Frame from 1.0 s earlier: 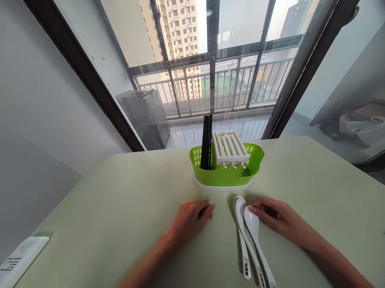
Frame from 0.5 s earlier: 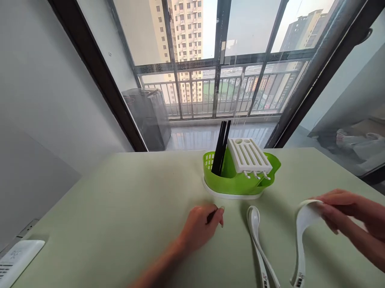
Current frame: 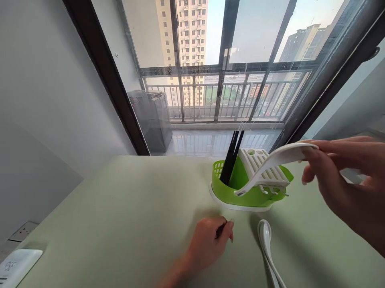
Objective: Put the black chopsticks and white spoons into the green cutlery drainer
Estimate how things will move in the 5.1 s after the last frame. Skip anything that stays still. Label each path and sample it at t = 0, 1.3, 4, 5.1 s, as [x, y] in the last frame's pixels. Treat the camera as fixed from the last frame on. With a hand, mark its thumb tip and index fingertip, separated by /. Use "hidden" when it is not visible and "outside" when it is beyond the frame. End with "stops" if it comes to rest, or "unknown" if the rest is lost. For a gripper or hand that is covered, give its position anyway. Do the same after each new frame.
white soup spoon: [268, 250] [268, 250] [230, 232] [251, 160]
left hand: [230, 223]/[231, 244] [230, 227]/[229, 246] [229, 222]/[229, 243] [226, 214]/[225, 227]

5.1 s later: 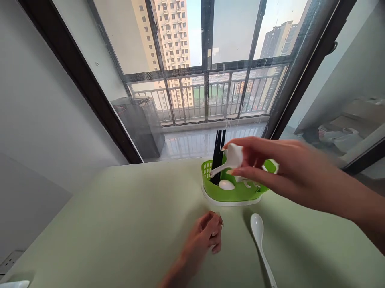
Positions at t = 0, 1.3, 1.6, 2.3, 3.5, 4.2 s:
white soup spoon: [229, 161] [211, 182] stops
white soup spoon: [260, 245] [260, 245] [260, 245] [235, 257] hidden [198, 171]
left hand: [219, 214]/[220, 227] [224, 218]/[223, 234] [225, 218]/[225, 234] [219, 214]/[217, 230] [221, 213]/[222, 230] [223, 214]/[220, 230]
right hand: [234, 170]/[226, 156] [250, 216]/[232, 206] [268, 233]/[263, 227] [225, 245]/[221, 248] [204, 161]/[210, 165] [194, 175]/[209, 172]

